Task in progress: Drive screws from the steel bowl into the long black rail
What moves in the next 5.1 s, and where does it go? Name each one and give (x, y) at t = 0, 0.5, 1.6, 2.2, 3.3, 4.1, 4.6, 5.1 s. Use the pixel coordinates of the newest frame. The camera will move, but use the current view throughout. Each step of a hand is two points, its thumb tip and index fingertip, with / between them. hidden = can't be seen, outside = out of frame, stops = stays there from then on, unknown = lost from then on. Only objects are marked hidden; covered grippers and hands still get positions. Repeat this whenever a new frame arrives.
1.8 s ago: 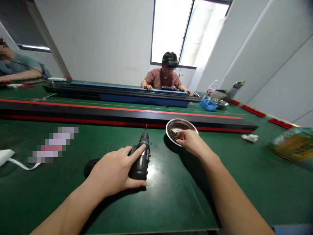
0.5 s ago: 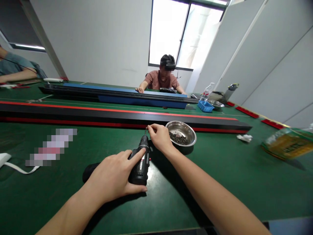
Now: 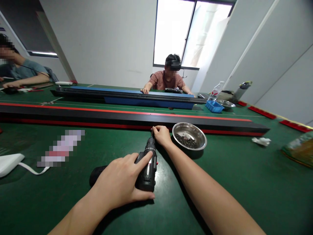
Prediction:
left hand: (150, 195)/(151, 153) (151, 196)/(152, 153) (152, 188)/(151, 150) (153, 189)/(152, 150) (151, 189)/(151, 150) (151, 189)/(151, 151) (151, 189)/(151, 151) (150, 192)/(151, 152)
right hand: (153, 128)/(150, 131) (156, 127)/(152, 130) (155, 128)/(151, 129) (155, 128)/(151, 129) (184, 146)/(183, 143) (184, 133)/(186, 139) (182, 123)/(183, 130) (156, 127)/(156, 129)

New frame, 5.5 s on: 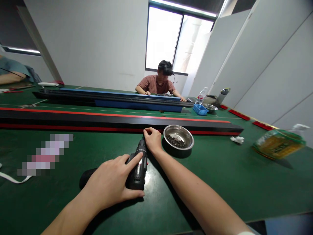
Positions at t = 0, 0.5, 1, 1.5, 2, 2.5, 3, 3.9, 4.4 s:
left hand: (139, 191)/(142, 154) (139, 191)/(142, 154) (140, 192)/(142, 154) (140, 192)/(142, 154) (141, 193)/(143, 154) (142, 189)/(143, 153) (142, 190)/(143, 153) (143, 186)/(142, 151) (143, 186)/(142, 151)

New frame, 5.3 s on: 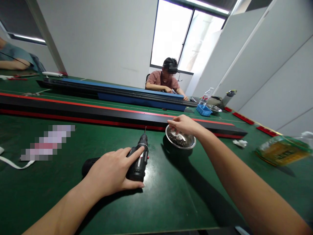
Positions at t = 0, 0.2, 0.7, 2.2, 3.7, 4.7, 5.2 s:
right hand: (166, 122)/(170, 129) (169, 129)/(172, 135) (178, 142)/(177, 142) (148, 125)/(146, 128) (147, 125)/(145, 131) (150, 124)/(146, 127) (149, 124)/(144, 127)

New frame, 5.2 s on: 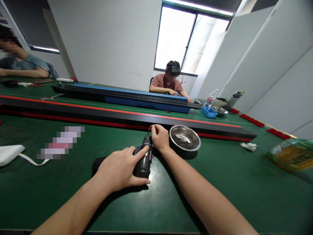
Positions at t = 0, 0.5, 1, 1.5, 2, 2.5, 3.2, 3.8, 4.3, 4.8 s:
small black screw: hidden hidden hidden (155, 140) (153, 132) (151, 130) stops
left hand: (147, 181)/(148, 147) (146, 182)/(148, 148) (144, 182)/(147, 148) (144, 186)/(148, 151) stops
right hand: (153, 126)/(149, 128) (181, 129)/(179, 128) (152, 146)/(151, 147) (154, 139)/(154, 141) (154, 134)/(152, 132) (153, 130)/(150, 130) (155, 127)/(151, 130) stops

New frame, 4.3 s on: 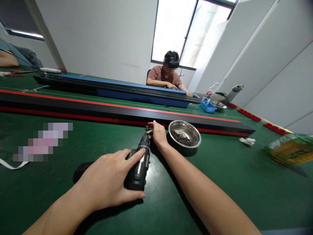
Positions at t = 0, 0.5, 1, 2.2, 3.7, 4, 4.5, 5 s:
black cordless drill: (137, 167) (137, 166) (137, 166) (136, 161) stops
left hand: (141, 192)/(145, 151) (141, 190)/(144, 149) (140, 188)/(144, 149) (142, 181)/(144, 145) (139, 178)/(143, 145) stops
right hand: (153, 121)/(146, 124) (152, 121)/(147, 124) (149, 120)/(144, 124) (152, 122)/(147, 120) (176, 140)/(174, 139) (177, 135)/(175, 134) (179, 128)/(176, 133) (179, 129)/(177, 134)

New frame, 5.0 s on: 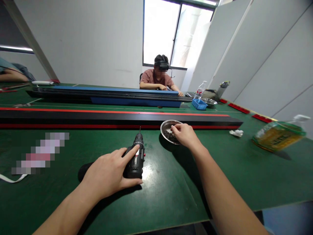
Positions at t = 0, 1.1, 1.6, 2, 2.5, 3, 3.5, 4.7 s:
left hand: (137, 177)/(139, 146) (138, 177)/(138, 146) (138, 177)/(138, 146) (138, 177)/(138, 146) (137, 177)/(138, 146) (136, 186)/(139, 150) stops
right hand: (172, 128)/(170, 132) (173, 127)/(171, 134) (174, 128)/(172, 128) (170, 129)/(169, 131) (169, 125)/(166, 127) (141, 128)/(138, 129) (143, 127)/(141, 130) (145, 128)/(140, 127)

